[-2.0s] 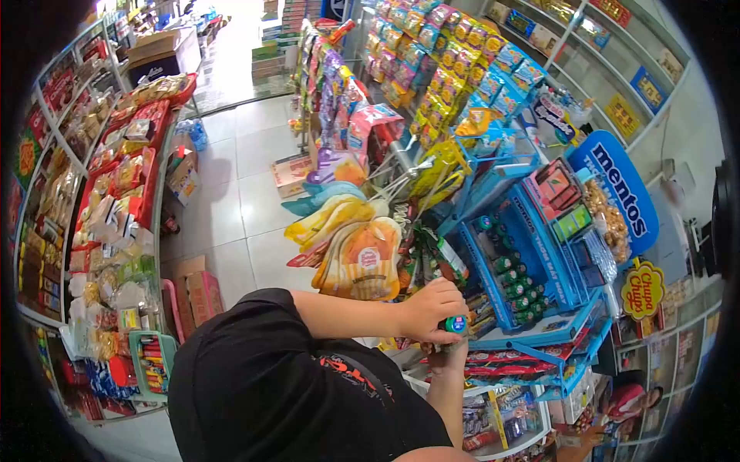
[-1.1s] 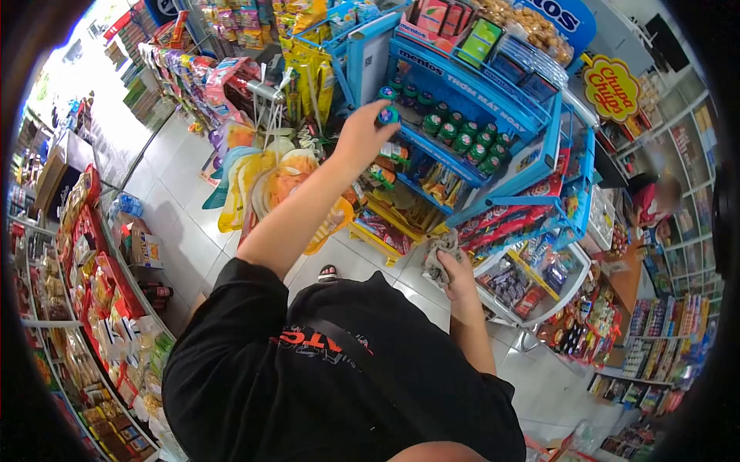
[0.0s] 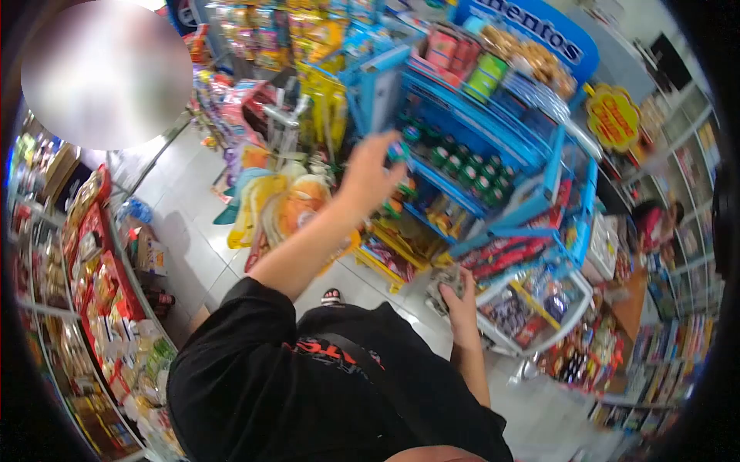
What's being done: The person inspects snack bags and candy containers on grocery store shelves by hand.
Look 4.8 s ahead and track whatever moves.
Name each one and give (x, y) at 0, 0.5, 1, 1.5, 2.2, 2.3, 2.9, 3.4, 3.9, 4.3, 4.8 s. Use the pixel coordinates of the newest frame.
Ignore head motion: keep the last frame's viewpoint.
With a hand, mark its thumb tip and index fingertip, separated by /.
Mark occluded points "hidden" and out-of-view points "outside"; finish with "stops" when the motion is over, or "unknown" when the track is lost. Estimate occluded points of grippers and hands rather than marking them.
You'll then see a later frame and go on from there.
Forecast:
gray cleaning cloth: (445, 288) (413, 258) (429, 239) (437, 242) (440, 235) (428, 236) (413, 282) (431, 267) (452, 293) (453, 299) (455, 302)
blue candy bottle with teal lid: (397, 154) (400, 196) (402, 240) (413, 232) (415, 249) (412, 246) (420, 255) (375, 177) (388, 142) (391, 132) (394, 130)
left hand: (401, 165)/(399, 143) (407, 247)/(420, 236) (415, 251)/(409, 224) (416, 233)/(422, 225) (418, 242)/(424, 236) (418, 243)/(423, 233) (421, 274)/(427, 247) (383, 190)/(371, 167) (388, 152)/(386, 135) (393, 139)/(389, 120) (421, 140)/(422, 127)
right hand: (443, 285)/(452, 271) (406, 267)/(415, 242) (419, 247)/(431, 231) (435, 243)/(439, 233) (431, 238)/(435, 228) (427, 240)/(422, 230) (425, 236)/(404, 231) (448, 241)/(433, 253) (468, 273)/(454, 273) (469, 280)/(459, 281) (471, 283)/(459, 282)

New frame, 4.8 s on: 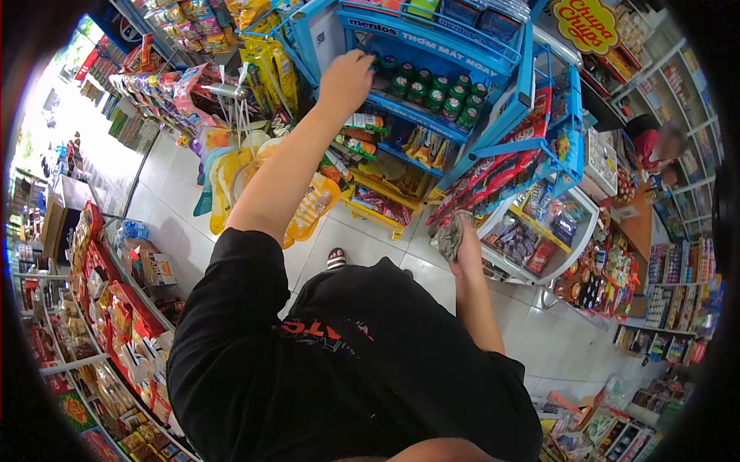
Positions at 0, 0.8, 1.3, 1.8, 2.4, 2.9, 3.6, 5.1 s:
gray cleaning cloth: (449, 238) (449, 199) (429, 181) (409, 218) (442, 233) (455, 285) (423, 389) outside
green candy bottle: (372, 62) (429, 200) (402, 191) (406, 190) (384, 84) (397, 84) hidden hidden
left hand: (373, 74)/(371, 60) (429, 211)/(430, 188) (399, 191)/(400, 164) (407, 202)/(409, 169) (395, 93)/(379, 74) (407, 92)/(398, 75) (456, 342)/(472, 335) outside
right hand: (462, 215)/(449, 216) (442, 190)/(453, 180) (426, 171)/(423, 166) (416, 176)/(396, 176) (456, 210)/(445, 213) (476, 269)/(464, 268) (441, 390)/(435, 382) outside

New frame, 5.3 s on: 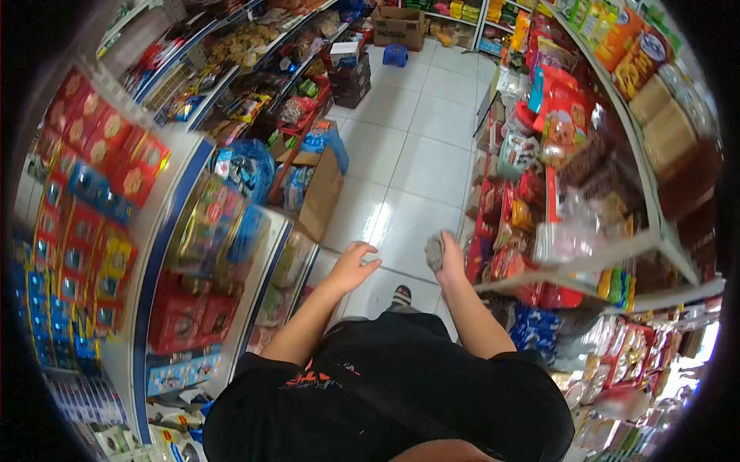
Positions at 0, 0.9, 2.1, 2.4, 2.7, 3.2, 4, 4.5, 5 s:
gray cleaning cloth: (435, 252) (449, 92) (479, 25) (491, 12) (496, 5) (532, 26) (566, 42) (576, 53) (576, 61)
left hand: (378, 264)/(374, 252) (405, 45)/(403, 45) (455, 3)/(455, 6) (473, 7)/(473, 9) outside/(482, 1) (521, 5)/(521, 8) (555, 24)/(555, 26) (565, 41)/(565, 44) (563, 39)/(563, 43)
right hand: (445, 233)/(438, 235) (454, 85)/(453, 87) (484, 23)/(482, 23) (498, 11)/(492, 10) (501, 3)/(498, 4) (537, 26)/(535, 26) (570, 42)/(568, 43) (579, 53)/(577, 53) (579, 61)/(578, 64)

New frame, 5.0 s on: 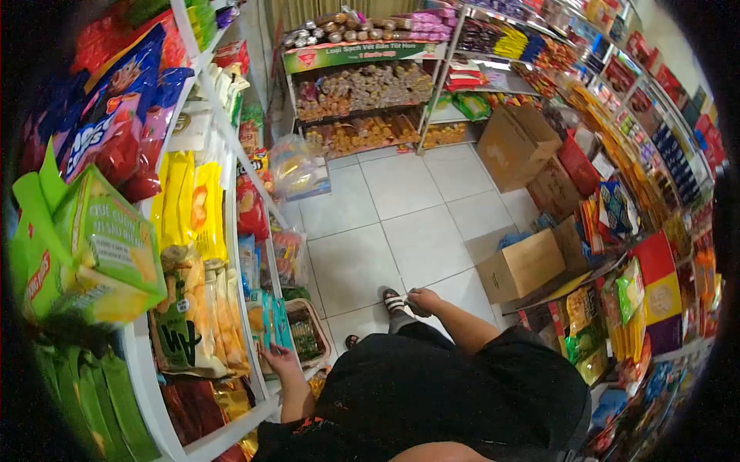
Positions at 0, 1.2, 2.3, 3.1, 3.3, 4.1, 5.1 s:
gray cleaning cloth: (415, 305) (445, 232) (483, 132) (525, 137) (533, 158) (555, 180) hidden
teal and cream Haku snack bag: (268, 327) (429, 238) (464, 159) (514, 159) (541, 172) (558, 181) (531, 153)
left hand: (260, 351)/(265, 345) (449, 235)/(455, 248) (499, 168)/(498, 174) (537, 165)/(534, 172) (561, 176)/(556, 183) (570, 182)/(565, 187) (540, 147)/(533, 151)
right hand: (408, 295)/(410, 296) (446, 235)/(440, 226) (484, 130)/(478, 131) (528, 132)/(521, 133) (530, 156)/(526, 157) (553, 178)/(551, 179) (513, 184)/(509, 187)

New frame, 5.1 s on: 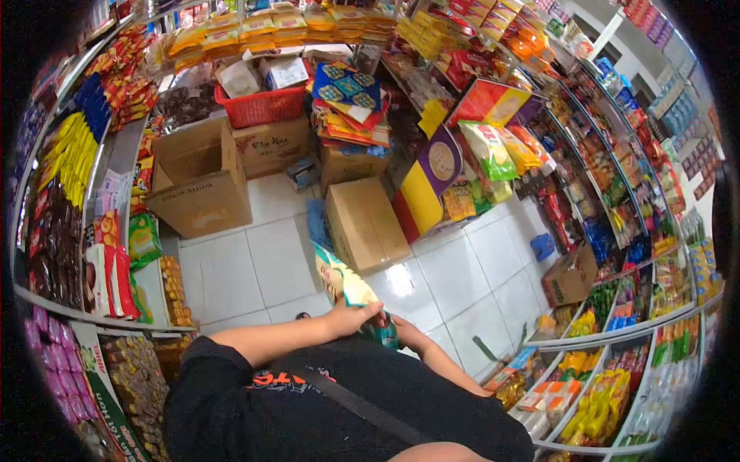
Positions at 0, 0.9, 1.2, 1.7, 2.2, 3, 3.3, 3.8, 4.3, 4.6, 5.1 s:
gray cleaning cloth: hidden hidden (455, 434) (440, 436) (478, 442) (499, 428) (477, 438) (484, 424) (513, 406) (435, 433) (473, 415)
teal and cream Haku snack bag: (353, 296) (456, 443) (436, 444) (425, 416) (475, 413) (466, 402) (463, 388) (468, 405) (467, 430) (458, 405) (457, 405)
left hand: (381, 303)/(382, 316) outside (455, 460)/outside (446, 437)/(437, 445) (402, 396)/(406, 388) (424, 424)/(430, 403) (432, 418)/(432, 389) (431, 435)/(435, 404) (425, 450)/(438, 424) (421, 425)/(427, 402) (420, 422)/(423, 402)
right hand: (380, 323)/(376, 324) (464, 415)/(461, 407) (451, 436)/(448, 430) (434, 440)/(436, 432) (487, 433)/(489, 423) (510, 425)/(512, 416) (470, 446)/(486, 436) (480, 431)/(486, 423) (505, 415)/(512, 403) (440, 441)/(439, 433) (470, 424)/(476, 413)

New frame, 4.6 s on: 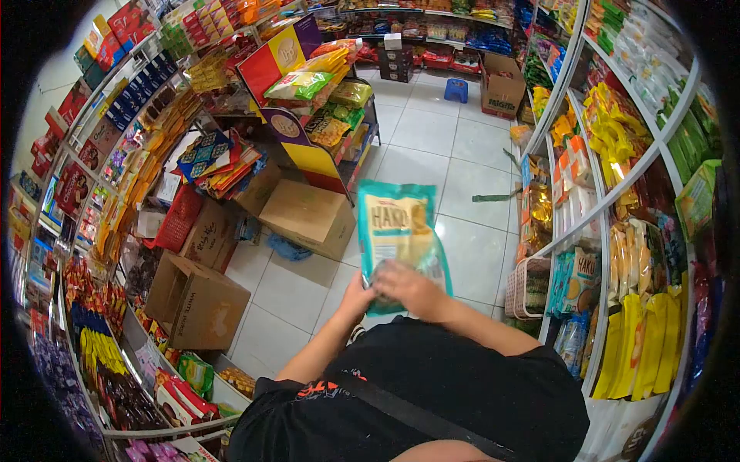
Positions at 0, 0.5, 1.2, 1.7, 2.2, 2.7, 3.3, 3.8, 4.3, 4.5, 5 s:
gray cleaning cloth: (379, 281) (409, 238) (392, 252) (366, 255) (406, 261) (407, 241) (371, 231) (327, 243) (337, 250) (360, 240) (343, 252)
teal and cream Haku snack bag: (401, 245) (395, 245) (343, 230) (383, 247) (363, 248) (352, 227) (346, 238) (360, 230) (363, 245) (343, 243) (344, 266)
left hand: (383, 287)/(376, 266) (371, 285)/(366, 268) (354, 271)/(339, 256) (372, 284)/(366, 267) (360, 279)/(359, 269) (325, 256)/(330, 247) (309, 249)/(321, 245) (328, 234)/(342, 236) (336, 250)/(349, 250) (333, 254)/(341, 250) (333, 282)/(337, 267)
right hand: (399, 285)/(383, 278) (421, 248)/(407, 234) (401, 265)/(387, 251) (379, 262)/(360, 252) (411, 277)/(395, 266) (412, 249)/(406, 232) (377, 237)/(377, 219) (335, 259)/(324, 243) (338, 265)/(329, 247) (363, 257)/(358, 238) (350, 261)/(346, 247)

